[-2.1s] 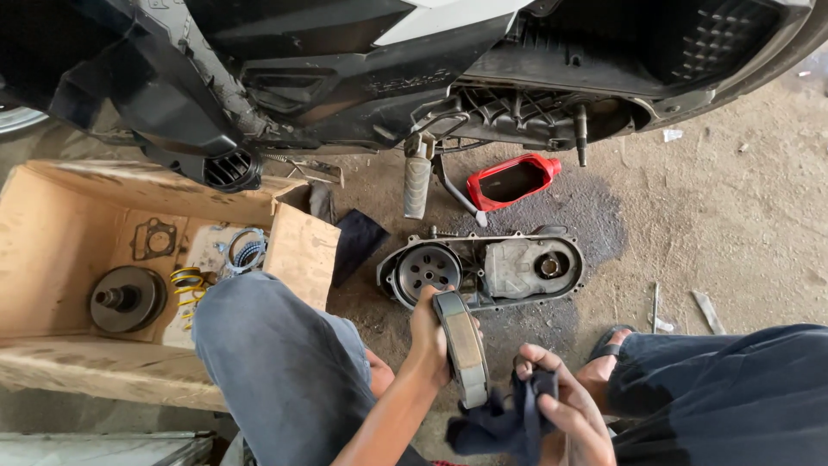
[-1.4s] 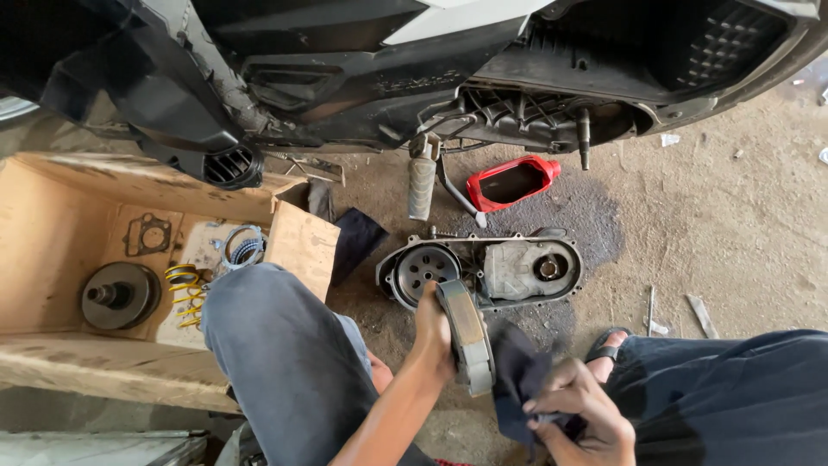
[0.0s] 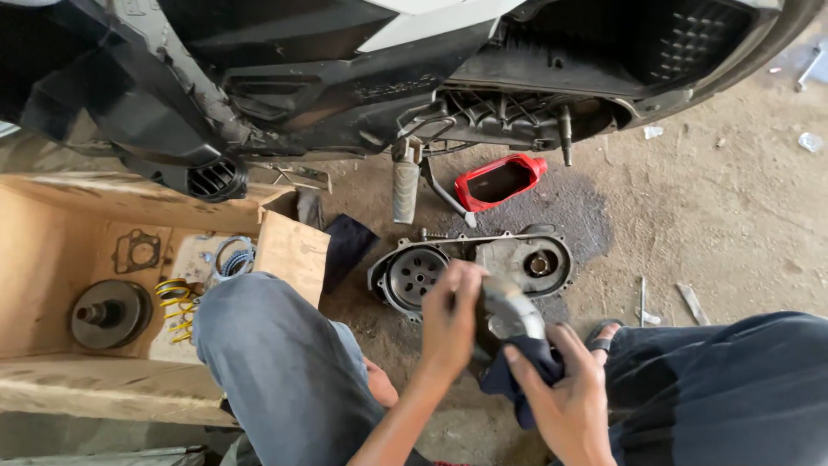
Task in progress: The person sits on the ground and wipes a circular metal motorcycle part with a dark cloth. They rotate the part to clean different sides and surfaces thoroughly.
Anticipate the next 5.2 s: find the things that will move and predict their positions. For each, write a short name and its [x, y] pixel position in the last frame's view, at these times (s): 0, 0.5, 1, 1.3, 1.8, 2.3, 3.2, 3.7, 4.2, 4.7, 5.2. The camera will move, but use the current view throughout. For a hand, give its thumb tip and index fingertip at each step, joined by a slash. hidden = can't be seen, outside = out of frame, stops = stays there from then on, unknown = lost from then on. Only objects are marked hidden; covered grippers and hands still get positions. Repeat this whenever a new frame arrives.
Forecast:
round metal clutch shoe assembly: [507, 324] [470, 332] [474, 339] [473, 341] [481, 346] stops
dark navy wiping cloth: [524, 375] [529, 413] [514, 378] [505, 394] [512, 405] [522, 391] [520, 400] [522, 396] [522, 405] [524, 385] [527, 385]
left hand: [473, 276]/[489, 286] [428, 272]/[451, 280] [438, 278]/[460, 298] [436, 280]/[454, 300] [442, 282]/[457, 311] [440, 283]/[458, 311] [443, 290]/[459, 317] [448, 292]/[465, 312] [438, 279]/[461, 308] [444, 282]/[457, 311] [442, 278]/[471, 304]
right hand: [511, 355]/[529, 341] [531, 397]/[544, 378] [496, 358]/[521, 358] [507, 383]/[516, 362] [517, 391]/[534, 388] [511, 375]/[528, 374] [519, 386]/[542, 392] [519, 381]/[541, 386] [550, 398]/[561, 385] [499, 352]/[525, 351] [508, 360]/[524, 356]

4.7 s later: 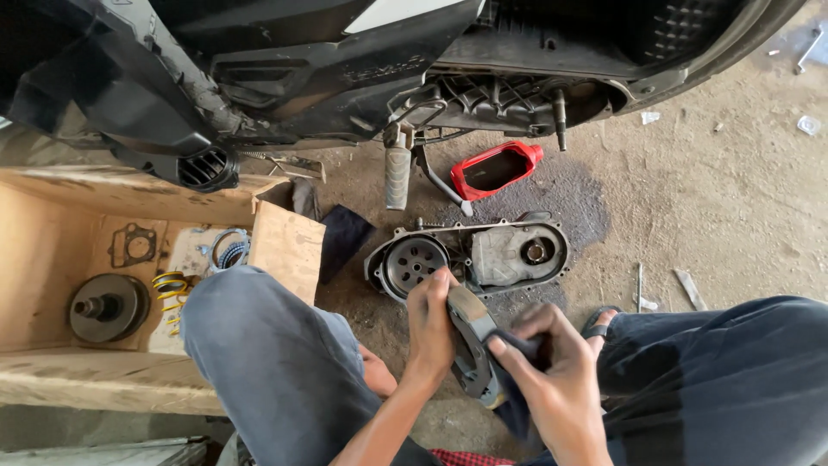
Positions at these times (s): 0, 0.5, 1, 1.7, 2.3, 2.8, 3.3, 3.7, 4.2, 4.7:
round metal clutch shoe assembly: [476, 346] [479, 341] [481, 320] [483, 324] [475, 320] [475, 321] [469, 318] stops
dark navy wiping cloth: [520, 379] [523, 379] [516, 394] [509, 382] [509, 357] [510, 373] [511, 355] [512, 337] [519, 416] [505, 405]
left hand: [439, 278]/[453, 306] [437, 273]/[467, 300] [441, 272]/[475, 280] [448, 274]/[481, 292] [436, 274]/[470, 298] [434, 274]/[467, 288] [427, 274]/[464, 293] [428, 276]/[464, 290] [428, 273]/[458, 278] [429, 277]/[462, 288]
right hand: [494, 347]/[520, 346] [504, 354]/[520, 351] [517, 373]/[535, 365] [498, 359]/[517, 358] [502, 315]/[521, 320] [500, 347]/[521, 354] [496, 312]/[514, 318] [492, 306]/[506, 311] [533, 373]/[545, 368] [511, 373]/[527, 365]

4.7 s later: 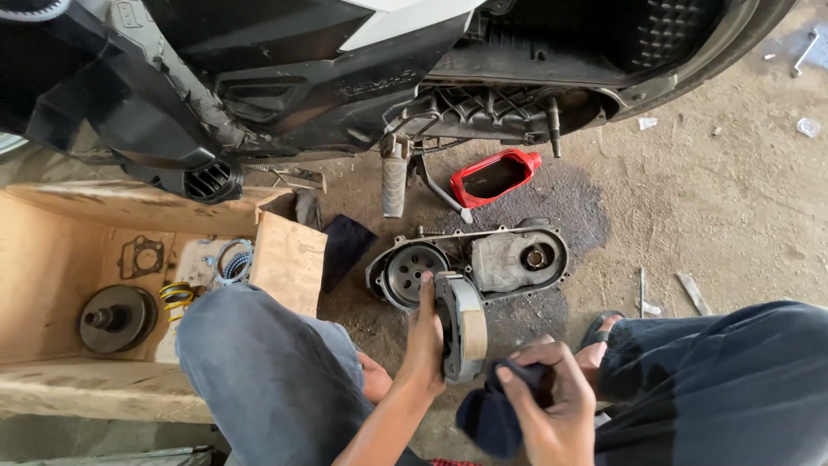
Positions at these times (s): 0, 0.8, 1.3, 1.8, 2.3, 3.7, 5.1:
round metal clutch shoe assembly: [461, 326] [470, 328] [458, 319] [459, 321] [458, 325] [457, 321] [493, 316]
dark navy wiping cloth: [498, 409] [507, 367] [493, 369] [492, 363] [497, 345] [507, 382] [518, 359]
left hand: [422, 282]/[456, 292] [428, 280]/[457, 310] [414, 276]/[447, 298] [417, 279]/[448, 311] [416, 283]/[454, 298] [418, 280]/[457, 283] [445, 282]/[481, 284]
right hand: [503, 377]/[519, 368] [491, 348]/[511, 357] [480, 349]/[501, 354] [481, 329]/[498, 332] [479, 320]/[494, 323] [484, 370]/[502, 376] [492, 348]/[523, 316]

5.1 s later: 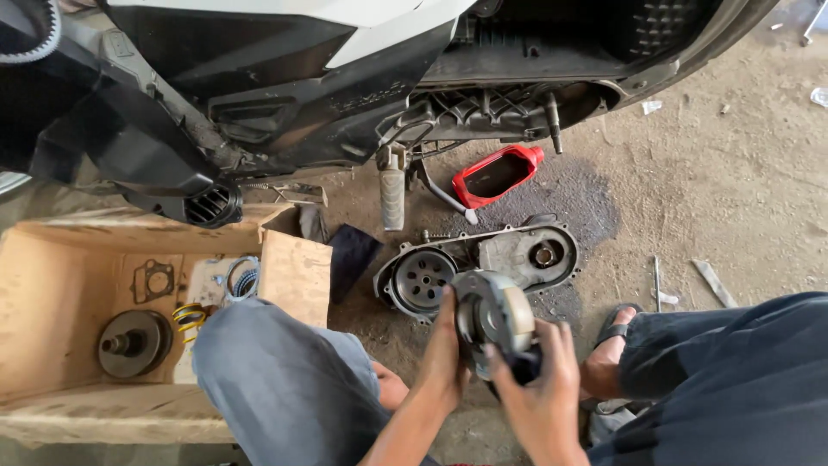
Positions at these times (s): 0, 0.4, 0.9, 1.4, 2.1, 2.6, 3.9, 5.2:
round metal clutch shoe assembly: [493, 322] [506, 330] [478, 331] [464, 326] [467, 340] [457, 333] [471, 334] [461, 343]
dark navy wiping cloth: [520, 366] [540, 362] [513, 398] [491, 398] [502, 368] [488, 397] [499, 404] [489, 348]
left hand: [443, 291]/[481, 290] [473, 290]/[489, 292] [440, 281]/[475, 286] [426, 282]/[464, 287] [428, 285]/[452, 305] [411, 282]/[449, 299] [429, 282]/[465, 297] [413, 285]/[459, 299]
right hand: [493, 355]/[523, 322] [509, 351]/[537, 327] [505, 376]/[518, 364] [480, 334]/[498, 337] [491, 338]/[503, 347] [479, 382]/[500, 386] [494, 378]/[508, 314] [468, 321]/[480, 319]

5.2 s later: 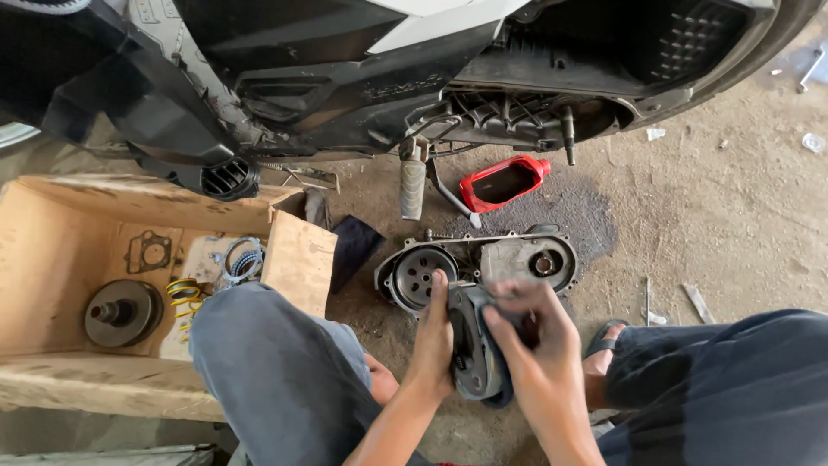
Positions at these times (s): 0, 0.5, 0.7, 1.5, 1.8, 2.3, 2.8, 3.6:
round metal clutch shoe assembly: [475, 342] [483, 346] [495, 354] [482, 346] [485, 344] [491, 355] stops
dark navy wiping cloth: [510, 347] [522, 368] [535, 347] [510, 370] [516, 369] [531, 353] [540, 373] [528, 356]
left hand: [433, 281]/[474, 299] [449, 284]/[485, 303] [460, 290]/[489, 317] [450, 285]/[473, 290] [456, 285]/[493, 307] [463, 289]/[488, 319] [459, 288]/[491, 312] [456, 294]/[487, 311]
right hand: [490, 319]/[502, 318] [498, 346]/[510, 318] [516, 324]/[525, 312] [500, 342]/[517, 342] [498, 355]/[512, 350] [516, 324]/[534, 321] [526, 345]/[542, 339] [513, 320]/[528, 325]

